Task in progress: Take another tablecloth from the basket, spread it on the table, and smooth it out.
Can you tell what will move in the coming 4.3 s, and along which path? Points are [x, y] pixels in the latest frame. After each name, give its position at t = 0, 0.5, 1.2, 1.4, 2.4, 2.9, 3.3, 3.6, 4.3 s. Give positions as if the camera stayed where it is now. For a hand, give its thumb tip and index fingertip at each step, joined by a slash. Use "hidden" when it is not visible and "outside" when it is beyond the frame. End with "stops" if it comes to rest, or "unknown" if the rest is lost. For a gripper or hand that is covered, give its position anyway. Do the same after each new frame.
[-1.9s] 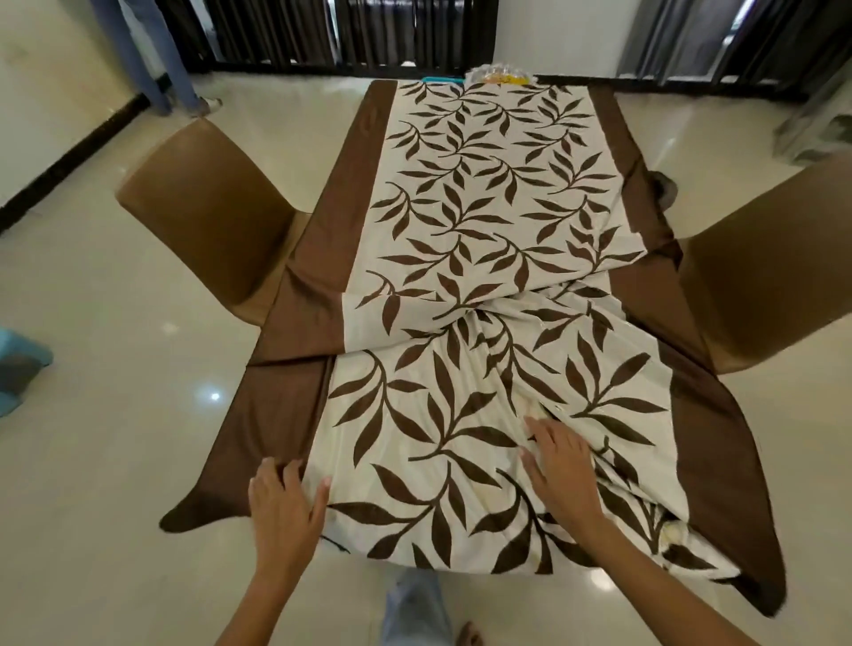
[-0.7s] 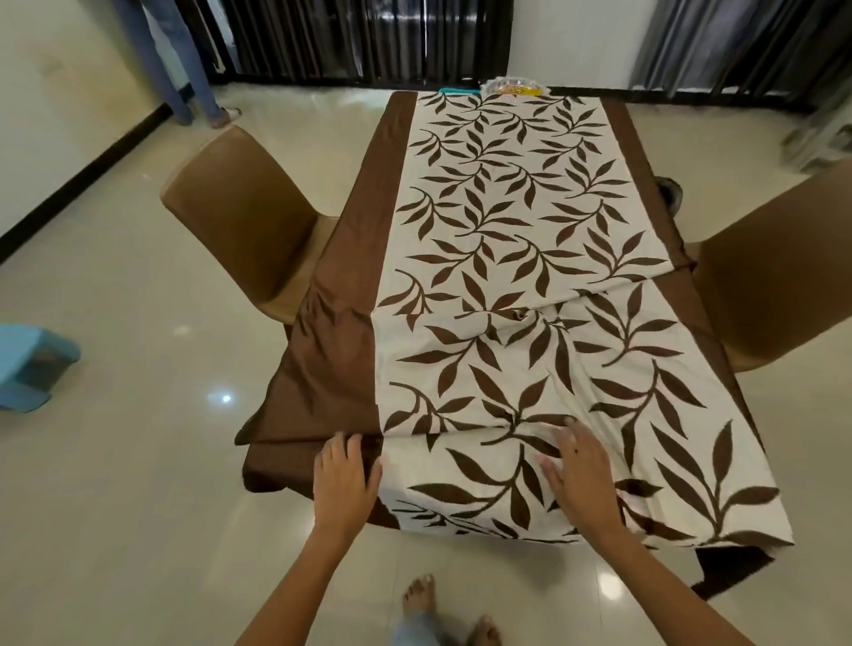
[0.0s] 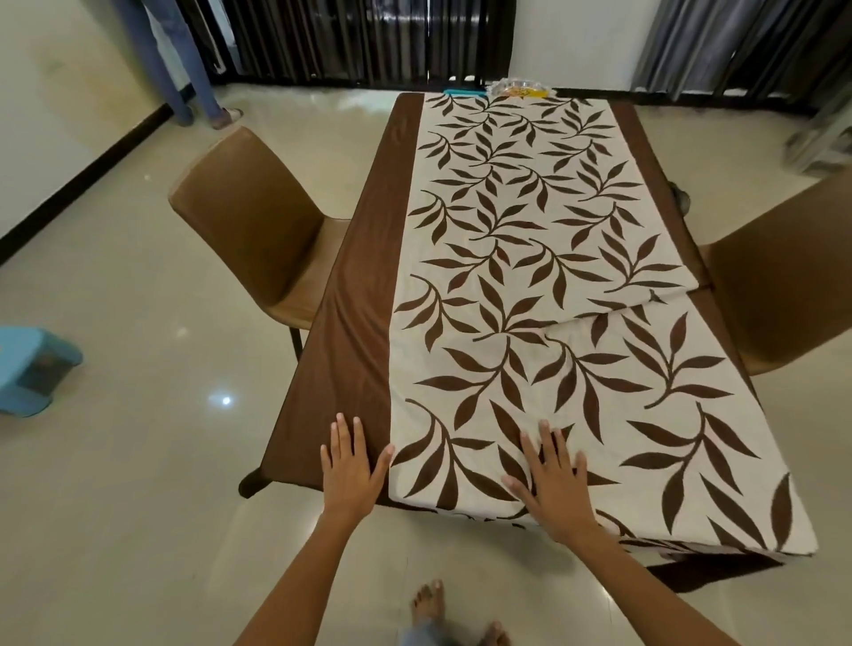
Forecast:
brown and white leaf-print tablecloth: [526, 306] [518, 301] [515, 297] [507, 298] [501, 279] [498, 272] [493, 273] [498, 274] [484, 268]
left hand: [389, 443]/[355, 418] [357, 435]/[321, 413] [334, 393]/[299, 372] [332, 369]/[301, 349] [364, 402]/[336, 380] [408, 429]/[395, 399] [432, 446]/[418, 411] [432, 445]/[417, 411] outside
right hand: [511, 467]/[529, 436] [510, 431]/[528, 412] [473, 427]/[500, 410] [459, 402]/[487, 385] [505, 448]/[518, 417] [496, 453]/[514, 424] [577, 474]/[589, 438] [699, 495]/[707, 462] outside/[845, 457]

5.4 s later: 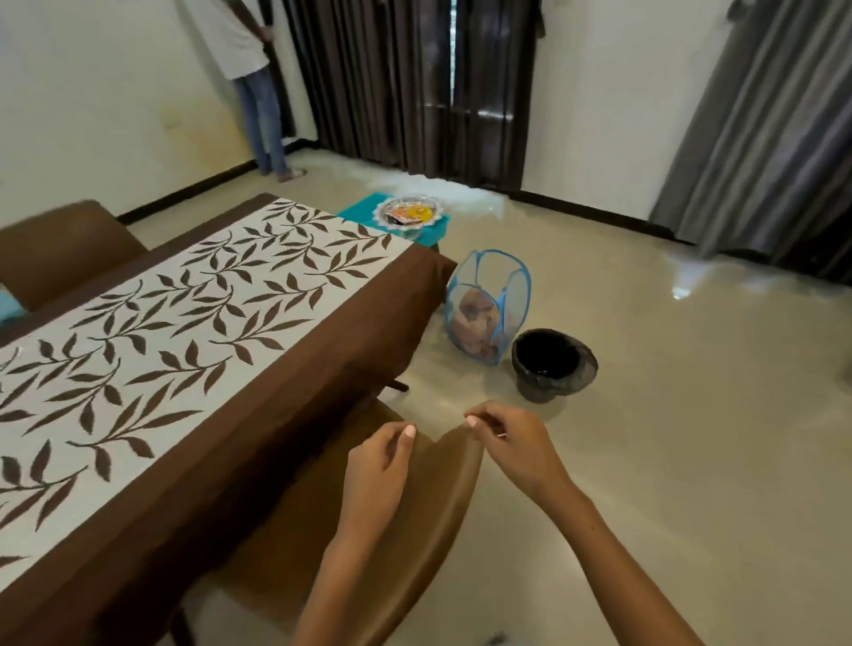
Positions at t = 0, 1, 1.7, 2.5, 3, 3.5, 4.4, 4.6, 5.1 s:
brown and white leaf-print tablecloth: [153, 366] [153, 366] [159, 370] [184, 367] [186, 352] [194, 357] [192, 359] [186, 365] [194, 364]
left hand: [411, 430]/[421, 430] [422, 231]/[422, 232] [358, 238]/[322, 256] [399, 239]/[372, 264] [375, 245]/[341, 259] [396, 243]/[383, 274] [386, 244]/[350, 260] [385, 252]/[365, 288] [389, 250]/[356, 258]
right hand: [468, 420]/[462, 422] [439, 212]/[434, 216] [344, 222]/[335, 216] [369, 222]/[359, 223] [359, 234]/[337, 231] [366, 220]/[360, 230] [372, 229]/[349, 229] [365, 231]/[351, 238] [370, 245]/[349, 246]

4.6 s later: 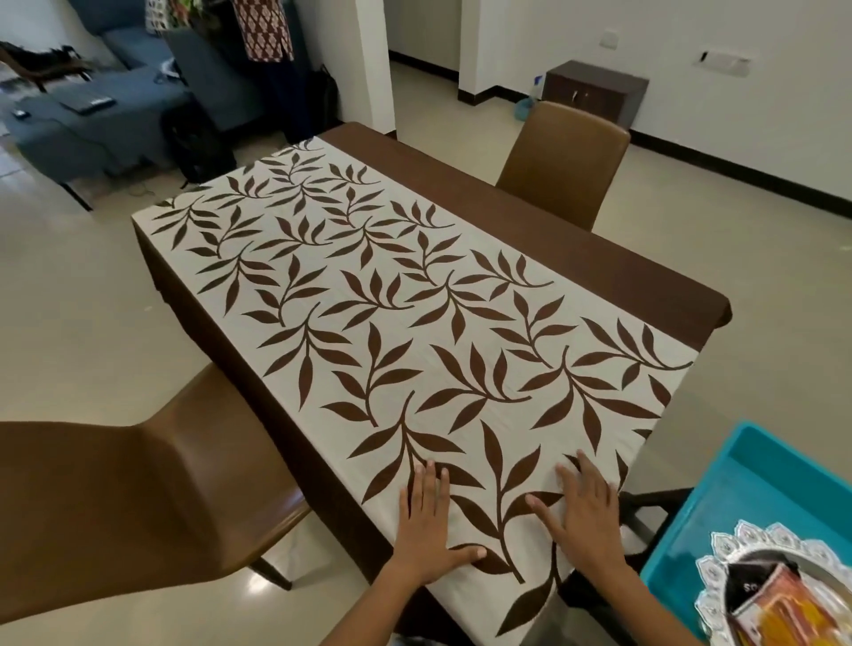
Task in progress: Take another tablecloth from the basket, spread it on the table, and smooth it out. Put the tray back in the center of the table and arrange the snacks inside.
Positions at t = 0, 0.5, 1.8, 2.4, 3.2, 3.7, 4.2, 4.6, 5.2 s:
brown and white leaf-print tablecloth: [393, 293] [387, 298] [348, 256] [370, 254] stops
ornate silver tray: [779, 595] [779, 595] [779, 595] [779, 595] [779, 595] outside outside outside [466, 265]
left hand: [488, 537]/[437, 490] [488, 549]/[454, 470] [422, 435]/[436, 395] [441, 413]/[452, 403] [741, 568]/[735, 557] [732, 564]/[724, 554] [741, 553]/[741, 527] [757, 435]/[771, 418] [385, 265]/[390, 247]
right hand: [530, 492]/[552, 464] [509, 504]/[525, 461] [463, 435]/[490, 419] [549, 503]/[566, 491] outside outside outside outside [526, 295]/[563, 309]

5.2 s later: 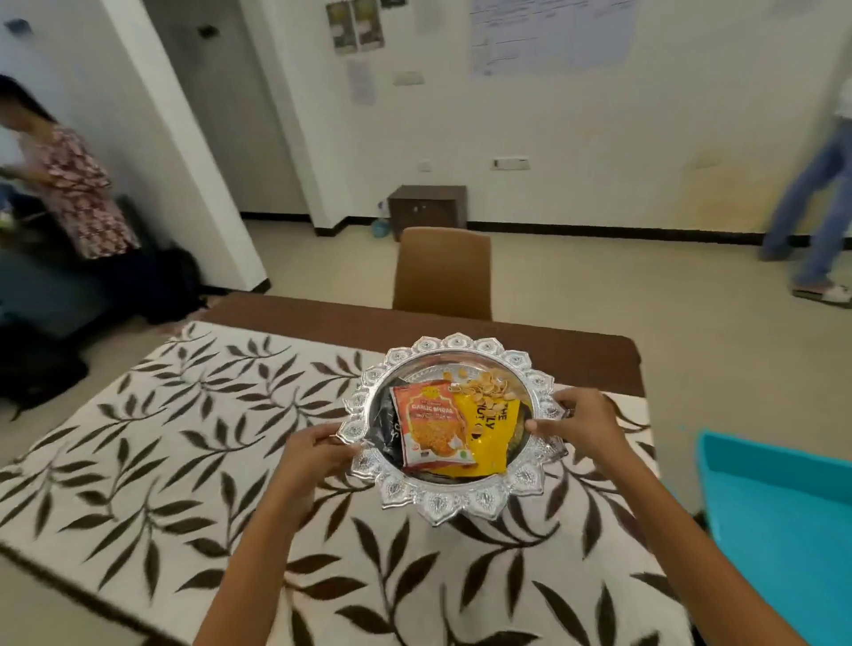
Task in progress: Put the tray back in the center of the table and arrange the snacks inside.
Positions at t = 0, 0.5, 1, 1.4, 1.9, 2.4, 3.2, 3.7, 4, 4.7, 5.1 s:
ornate silver tray: [453, 426] [336, 458] [341, 456] [341, 456] [327, 402] [322, 408] [329, 402] stops
handful of nut shells: [487, 389] [487, 389] [487, 389] [487, 389] [487, 389] [487, 389] [487, 389] [487, 389] [300, 394] [327, 393] [332, 391]
left hand: [359, 456]/[358, 434] [259, 508]/[254, 487] [264, 508]/[251, 490] [263, 504]/[250, 486] [256, 439]/[249, 424] [266, 441]/[254, 427] [260, 383]/[257, 374] [297, 378]/[313, 368] [282, 384]/[302, 371] [314, 372]/[323, 369] [321, 375]/[326, 367]
right hand: [517, 429]/[554, 427] [397, 443]/[418, 432] [397, 442]/[420, 414] [400, 438]/[425, 419] [381, 394]/[407, 374] [366, 389]/[370, 363] [345, 401]/[347, 400] [350, 355]/[343, 349] [351, 380]/[334, 366] [336, 371]/[326, 363] [328, 366]/[311, 365]

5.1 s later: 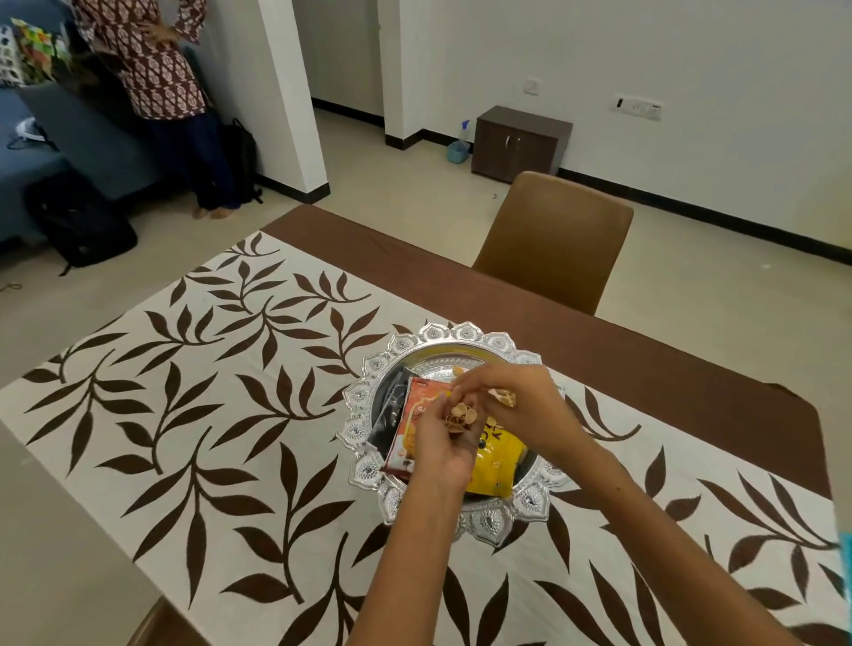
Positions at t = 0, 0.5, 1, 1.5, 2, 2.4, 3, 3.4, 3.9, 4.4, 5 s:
handful of nut shells: [461, 416] [450, 428] [455, 438] [466, 428] [445, 430] [448, 434] [460, 427] [441, 422] [451, 414] [446, 400] [459, 418]
left hand: [453, 393]/[468, 389] [441, 402]/[467, 393] [444, 410]/[473, 404] [458, 406]/[474, 403] [439, 405]/[462, 398] [443, 414]/[465, 408] [458, 403]/[480, 400] [439, 399]/[455, 392] [460, 393]/[469, 388] [448, 382]/[468, 378] [469, 398]/[480, 396]
right hand: [476, 394]/[455, 388] [490, 426]/[470, 390] [507, 407]/[494, 403] [475, 409]/[460, 400] [473, 430]/[469, 378] [502, 407]/[485, 405] [494, 382]/[483, 370] [483, 404]/[471, 395] [497, 381]/[490, 377] [488, 376]/[458, 358] [513, 395]/[503, 393]

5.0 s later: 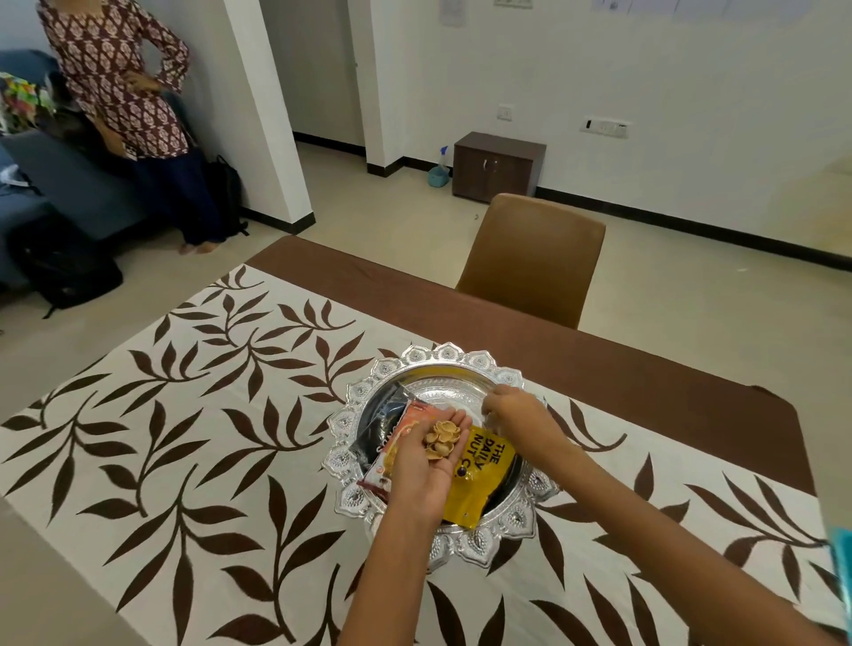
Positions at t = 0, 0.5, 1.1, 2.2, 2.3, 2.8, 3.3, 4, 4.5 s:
yellow snack packet: [478, 474] [478, 474] [478, 474] [478, 474] [478, 474] [468, 482] [455, 440] [455, 454] [465, 462]
handful of nut shells: [441, 438] [450, 436] [444, 435] [455, 454] [458, 450] [422, 450] [420, 454] [423, 455] [434, 460]
left hand: [448, 418]/[459, 415] [445, 418]/[454, 414] [443, 415]/[465, 409] [451, 428]/[466, 425] [453, 426]/[468, 420] [419, 426]/[436, 418] [415, 430]/[441, 424] [419, 430]/[445, 424] [428, 437]/[454, 430]
right hand: [493, 413]/[484, 411] [448, 445]/[432, 430] [502, 436]/[482, 423] [448, 436]/[446, 428] [447, 428]/[443, 422] [485, 492]/[465, 465] [463, 427]/[475, 419] [479, 448]/[467, 436] [489, 448]/[493, 450]

